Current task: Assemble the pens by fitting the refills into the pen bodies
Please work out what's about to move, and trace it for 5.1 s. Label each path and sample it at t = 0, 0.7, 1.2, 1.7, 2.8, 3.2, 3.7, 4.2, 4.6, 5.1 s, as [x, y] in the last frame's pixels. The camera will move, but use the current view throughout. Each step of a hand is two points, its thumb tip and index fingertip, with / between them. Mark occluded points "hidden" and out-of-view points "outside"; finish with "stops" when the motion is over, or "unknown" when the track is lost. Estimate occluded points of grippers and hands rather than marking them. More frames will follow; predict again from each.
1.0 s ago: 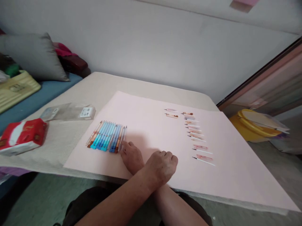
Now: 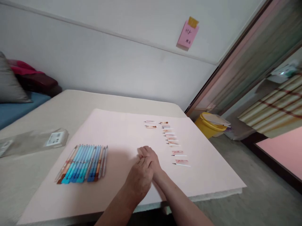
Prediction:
beige pen body with brown end: [152, 127] hidden hidden hidden [147, 156] stops
cream pen front barrel: hidden hidden hidden hidden [146, 149] [146, 149] [144, 148] [150, 144] [151, 144] [145, 145]
white pen refill: [151, 126] [149, 127] [148, 128] [143, 151] hidden hidden hidden [155, 157] stops
left hand: [149, 171]/[154, 170] [139, 164]/[145, 164] [138, 163]/[144, 163] [131, 153]/[132, 153] [128, 163]/[127, 163] [132, 161]/[131, 160] [136, 151]/[140, 146] [137, 148]/[139, 145] [137, 150]/[138, 151] [143, 146]/[142, 145]
right hand: [141, 155]/[140, 155] [153, 131]/[151, 130] [152, 131]/[150, 128] [146, 150]/[145, 148] [156, 155]/[157, 156] [152, 153]/[152, 153] [151, 150]/[150, 149] [155, 147]/[153, 148] [156, 147]/[153, 145] [151, 149]/[150, 149]

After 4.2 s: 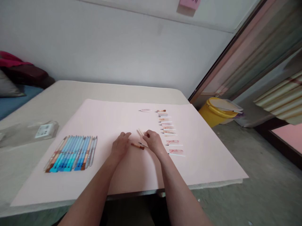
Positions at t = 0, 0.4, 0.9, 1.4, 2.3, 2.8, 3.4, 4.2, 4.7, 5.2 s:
cream pen front barrel: [140, 134] [143, 134] [135, 136] [114, 134] [115, 132] [122, 135] [119, 136] [99, 132] stops
white pen refill: [146, 147] [146, 147] [146, 147] [146, 147] [124, 141] [128, 143] [128, 142] [108, 135] stops
left hand: [127, 139]/[130, 135] [126, 140]/[129, 141] [131, 137]/[131, 136] [114, 131]/[113, 132] [117, 132]/[116, 133] [125, 137]/[125, 137] [125, 137]/[124, 139] [107, 132]/[105, 134] stops
right hand: [146, 137]/[144, 138] [148, 136]/[145, 135] [141, 140]/[139, 139] [153, 146]/[151, 146] [132, 148]/[130, 151] [133, 147]/[134, 146] [134, 146]/[132, 146] [141, 140]/[140, 142] [131, 145]/[130, 143] [128, 144]/[125, 145]

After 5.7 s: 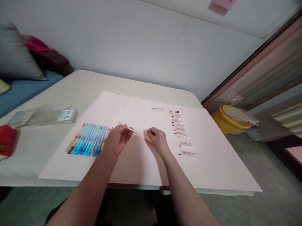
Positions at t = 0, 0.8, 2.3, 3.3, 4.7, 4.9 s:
right hand: [150, 134]/[148, 136] [150, 136]/[149, 137] [146, 136]/[142, 134] [146, 141]/[146, 142] stops

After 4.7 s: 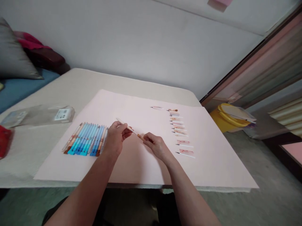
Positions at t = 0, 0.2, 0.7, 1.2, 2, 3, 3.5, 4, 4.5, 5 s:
beige pen body with brown end: [142, 138] [141, 139] [142, 138] [142, 139] [139, 139] [136, 140] stops
cream pen front barrel: [120, 122] [122, 122] [126, 123] [129, 123] [128, 124] [127, 125] [126, 125] [127, 127] stops
left hand: [128, 124]/[125, 126] [130, 124]/[126, 126] [133, 126]/[132, 128] [135, 127]/[134, 129] [135, 125]/[135, 129] [131, 126]/[130, 124] [132, 125]/[130, 125] [131, 126]/[126, 120] stops
right hand: [145, 142]/[147, 144] [144, 141]/[144, 143] [144, 140]/[142, 141] [143, 139]/[140, 142] [139, 140]/[136, 143] [137, 140]/[135, 145] [137, 140]/[135, 145] [137, 142]/[135, 146] [136, 140]/[134, 145] [138, 138]/[133, 144]

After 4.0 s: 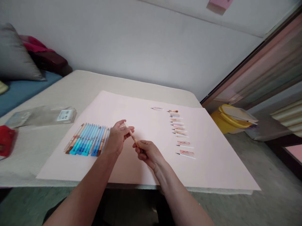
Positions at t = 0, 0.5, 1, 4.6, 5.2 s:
beige pen body with brown end: [136, 142] [136, 142] [136, 142] [109, 144] [109, 144]
cream pen front barrel: [127, 127] [127, 127] [128, 128] [112, 132] [112, 132]
left hand: [131, 127]/[127, 120] [132, 128]/[127, 123] [131, 127]/[126, 122] [147, 142]/[148, 141] [139, 148]/[141, 145]

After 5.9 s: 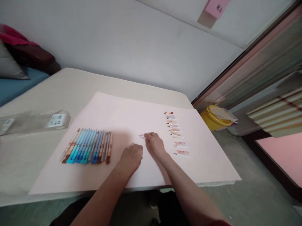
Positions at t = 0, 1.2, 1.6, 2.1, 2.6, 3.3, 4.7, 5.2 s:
pale pink pen front barrel: hidden hidden [141, 143] [131, 137] [126, 136] [125, 135] [132, 138] [123, 134]
white pen refill: [144, 136] [147, 148] [147, 148] [147, 148] [146, 146] [146, 146] [145, 145] [137, 140]
pink patterned pen body: [151, 147] [151, 147] [151, 147] [151, 147] [151, 147] [151, 147] [151, 147] [144, 144]
left hand: [139, 155]/[140, 152] [135, 136]/[133, 134] [133, 140]/[131, 137] [132, 138]/[131, 136] [126, 135]/[125, 134] [125, 134]/[124, 134] [136, 138]/[135, 139] [127, 134]/[125, 134]
right hand: [148, 139]/[145, 136] [147, 151]/[144, 148] [146, 148]/[145, 147] [155, 145]/[154, 146] [152, 150]/[150, 151] [151, 152]/[147, 150] [149, 146]/[148, 147] [147, 145]/[145, 144]

